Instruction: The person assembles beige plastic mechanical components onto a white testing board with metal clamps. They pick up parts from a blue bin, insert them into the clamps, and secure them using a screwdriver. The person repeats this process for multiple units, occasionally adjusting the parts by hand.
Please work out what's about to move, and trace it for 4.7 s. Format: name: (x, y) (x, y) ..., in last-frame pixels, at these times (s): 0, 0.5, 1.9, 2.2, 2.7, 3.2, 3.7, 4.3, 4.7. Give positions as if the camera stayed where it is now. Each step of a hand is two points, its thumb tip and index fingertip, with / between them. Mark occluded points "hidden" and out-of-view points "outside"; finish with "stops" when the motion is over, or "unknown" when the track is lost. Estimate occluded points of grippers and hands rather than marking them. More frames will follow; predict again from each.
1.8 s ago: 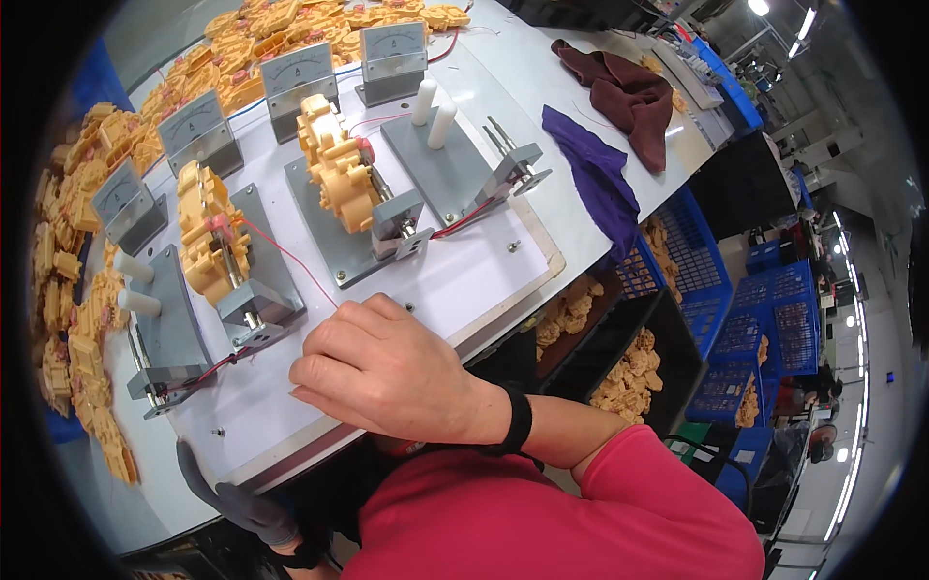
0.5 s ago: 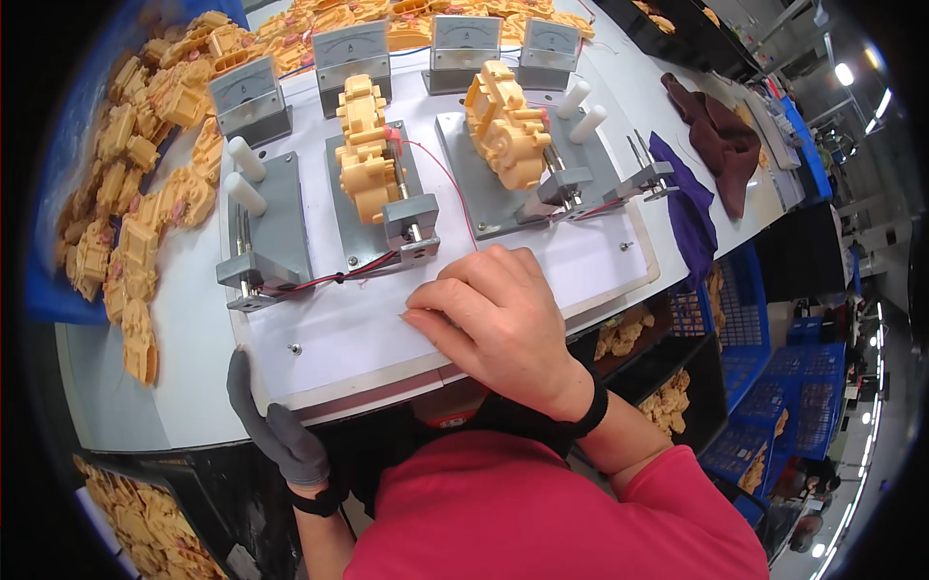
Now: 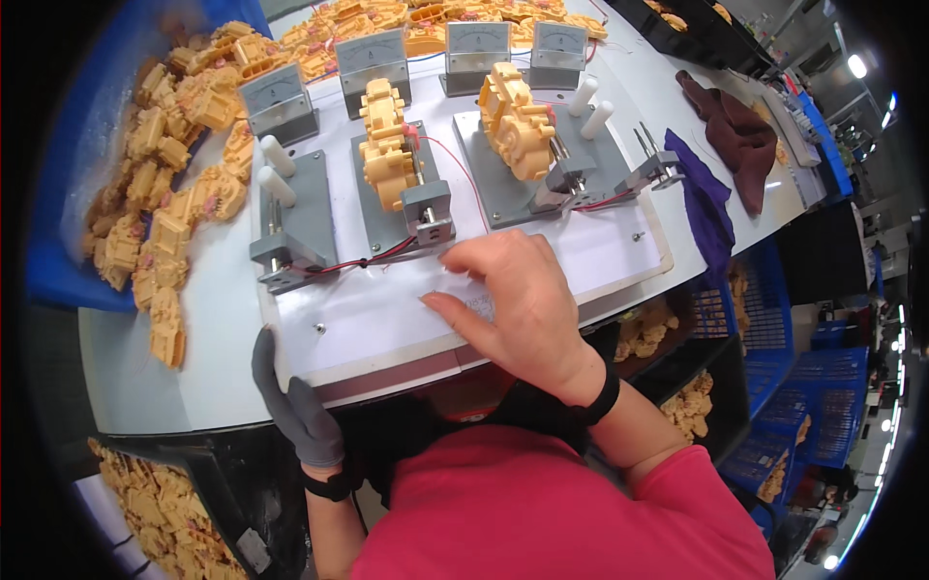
beige plastic gearbox: (386, 145) (386, 145) (685, 320) hidden hidden hidden hidden hidden hidden
left hand: (292, 377)/(260, 332) (314, 215)/(372, 103) (484, 453)/(495, 343) (283, 438)/(237, 362) (231, 355)/(219, 323) (276, 376)/(255, 341) (261, 383)/(241, 343) (250, 376)/(228, 344) (256, 379)/(230, 343)
right hand: (438, 298)/(447, 258) (407, 285)/(414, 206) (678, 326)/(677, 320) (776, 312)/(778, 310) (631, 279)/(634, 260) (550, 266)/(556, 258) (538, 272)/(545, 257) stops

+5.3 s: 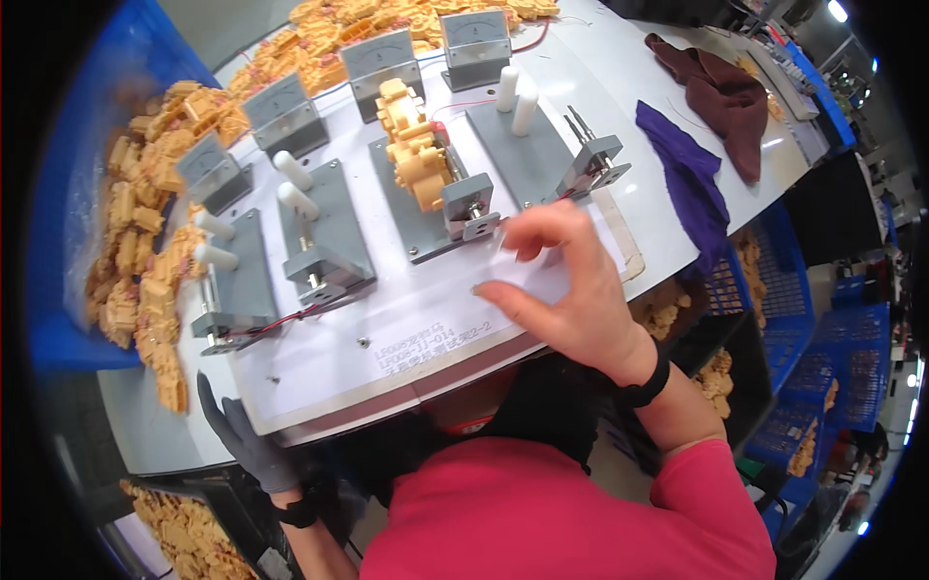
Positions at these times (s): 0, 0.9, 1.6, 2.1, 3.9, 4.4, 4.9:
beige plastic gearbox: (414, 144) (381, 113) hidden hidden hidden hidden hidden
beige plastic gearbox: (170, 380) (170, 380) (170, 380) (187, 391) (160, 271) (181, 251) (221, 253)
metal clamp slider: (221, 345) (221, 345) (221, 345) (221, 345) (245, 365) (246, 365) (237, 339)
metal clamp slider: (479, 225) (469, 227) (508, 194) (500, 205) stops
left hand: (219, 402)/(195, 375) (328, 104)/(363, 81) (170, 494)/(148, 486) (191, 380)/(171, 351) (180, 289)/(153, 256) (187, 271)/(185, 250) (202, 279)/(223, 199)
right hand: (483, 289)/(498, 233) (484, 253)/(478, 217) (543, 206)/(540, 152) (567, 245)/(582, 179) (268, 410)/(243, 359) (265, 411)/(239, 361) (264, 385)/(251, 335)

